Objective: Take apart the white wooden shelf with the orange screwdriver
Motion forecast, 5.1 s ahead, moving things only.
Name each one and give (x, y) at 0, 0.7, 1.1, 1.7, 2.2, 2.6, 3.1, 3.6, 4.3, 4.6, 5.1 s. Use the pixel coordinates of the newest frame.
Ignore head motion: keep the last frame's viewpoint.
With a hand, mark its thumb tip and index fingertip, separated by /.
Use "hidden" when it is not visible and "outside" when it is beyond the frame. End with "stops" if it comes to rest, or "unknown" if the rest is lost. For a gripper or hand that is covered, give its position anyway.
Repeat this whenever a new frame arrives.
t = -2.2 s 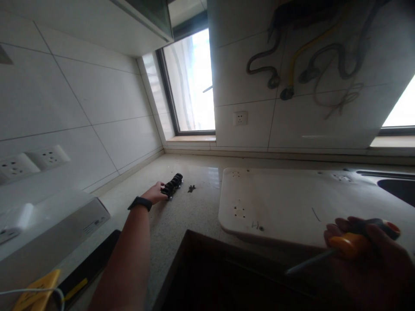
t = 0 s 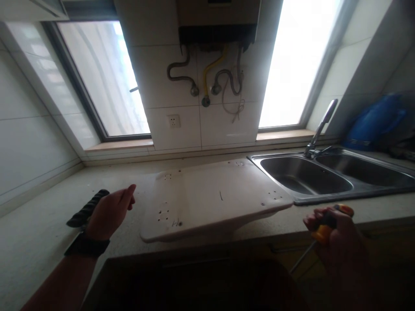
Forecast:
orange and black screwdriver: (321, 234) (301, 232) (301, 239) (324, 189) (285, 182) (279, 183) (271, 184) (273, 184) (270, 184) (268, 182) (272, 184)
white wooden shelf: (213, 197) (221, 195) (221, 195) (223, 200) stops
small dark screw: (265, 206) (265, 206) (265, 206) (265, 206) (265, 206) (266, 220) stops
left hand: (134, 189)/(133, 203) (183, 246)/(189, 218) (197, 244)/(204, 222) (252, 231)/(258, 230) (270, 202)/(272, 198) (269, 204)/(273, 201) (272, 204)/(270, 198) (269, 205)/(268, 203) (270, 204)/(261, 203) (275, 204)/(259, 202) (271, 207)/(271, 205)
right hand: (323, 207)/(328, 213) (295, 205)/(295, 198) (296, 212)/(297, 206) (345, 165)/(348, 165) (288, 159)/(295, 156) (275, 162)/(284, 155) (262, 172)/(264, 158) (268, 171)/(262, 152) (271, 168)/(257, 147) (256, 173)/(254, 150) (273, 176)/(257, 150)

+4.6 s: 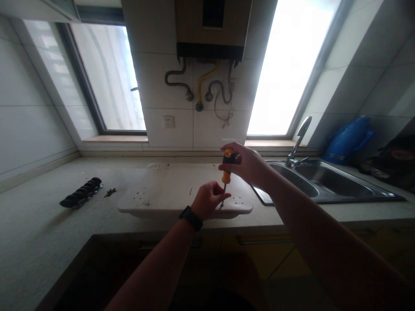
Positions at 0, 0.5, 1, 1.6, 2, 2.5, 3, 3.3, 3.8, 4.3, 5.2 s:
left hand: (233, 195)/(224, 194) (230, 198)/(232, 197) (234, 200)/(225, 197) (230, 196)/(233, 194) (233, 196)/(229, 196) (236, 196)/(226, 196) (235, 197)/(229, 192) (231, 196)/(233, 194) (234, 197)/(229, 197) (235, 198)/(230, 191) (235, 197)/(226, 197)
right hand: (217, 168)/(220, 151) (228, 171)/(220, 151) (218, 167)/(227, 152) (228, 164)/(225, 150) (228, 162)/(227, 147) (227, 163)/(229, 145) (225, 163)/(224, 148) (229, 165)/(223, 147) (218, 160)/(231, 147) (230, 167)/(226, 148) (226, 163)/(223, 148)

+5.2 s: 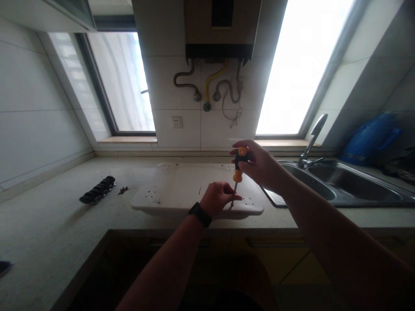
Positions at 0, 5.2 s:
left hand: (244, 198)/(235, 198) (125, 188)/(123, 190)

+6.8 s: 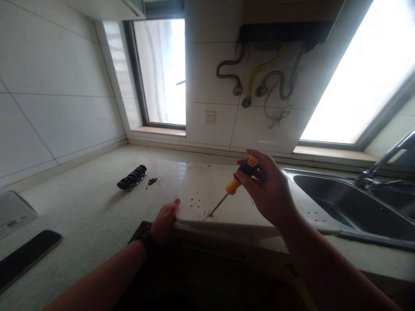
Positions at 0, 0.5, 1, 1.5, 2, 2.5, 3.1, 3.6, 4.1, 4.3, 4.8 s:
orange and black screwdriver: (234, 185) (231, 189) (217, 184) stops
small dark screw: (211, 215) (211, 215) (215, 221) (213, 223) (210, 221) stops
left hand: (180, 199)/(180, 214) (180, 199)/(181, 214) (179, 193)/(175, 209) (215, 209)/(221, 202) (219, 207)/(213, 208) (215, 210)/(221, 202) (219, 208)/(217, 206) (221, 209)/(216, 207) (217, 210)/(220, 205) (218, 209)/(218, 207) (218, 210)/(213, 207)
right hand: (236, 174)/(245, 154) (235, 180)/(239, 152) (211, 173)/(210, 149) (215, 169)/(212, 155) (210, 172)/(214, 151) (220, 174)/(221, 149) (212, 176)/(221, 155) (210, 178)/(218, 155) (218, 180)/(221, 153) (218, 181)/(218, 153) (208, 178)/(219, 159)

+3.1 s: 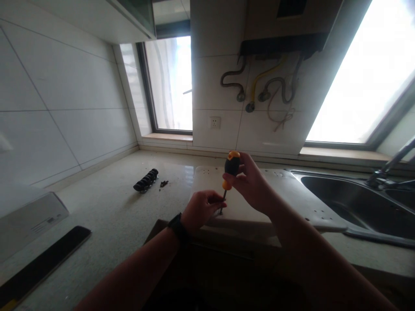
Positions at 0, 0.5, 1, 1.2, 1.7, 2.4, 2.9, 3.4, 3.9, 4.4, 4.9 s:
orange and black screwdriver: (228, 181) (227, 183) (229, 182) (229, 183) (226, 183) (227, 185) (225, 184) (227, 183) (227, 186) (232, 182) (259, 185)
left hand: (229, 205)/(226, 203) (231, 205)/(226, 204) (227, 207)/(230, 203) (228, 206)/(228, 204) (228, 206)/(223, 205) (228, 208)/(229, 206) (230, 208)/(222, 207) (229, 208)/(231, 203) (230, 208)/(225, 207) (229, 212)/(226, 201) (221, 214)/(226, 213)
right hand: (223, 175)/(229, 157) (221, 177)/(227, 157) (228, 179)/(230, 156) (228, 179)/(227, 156) (220, 177)/(228, 161) (221, 175)/(225, 157) (222, 176)/(225, 156) (227, 178)/(226, 154) (216, 178)/(224, 163) (229, 175)/(231, 153) (263, 175)/(272, 159)

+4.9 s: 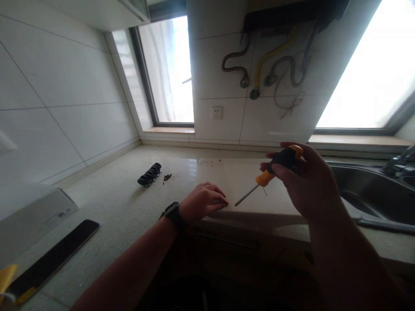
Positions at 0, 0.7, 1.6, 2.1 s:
orange and black screwdriver: (266, 176) (277, 224) (257, 255) (256, 258)
right hand: (271, 165)/(282, 147) (282, 213)/(286, 196) (256, 246)/(256, 232) (255, 250)/(254, 235)

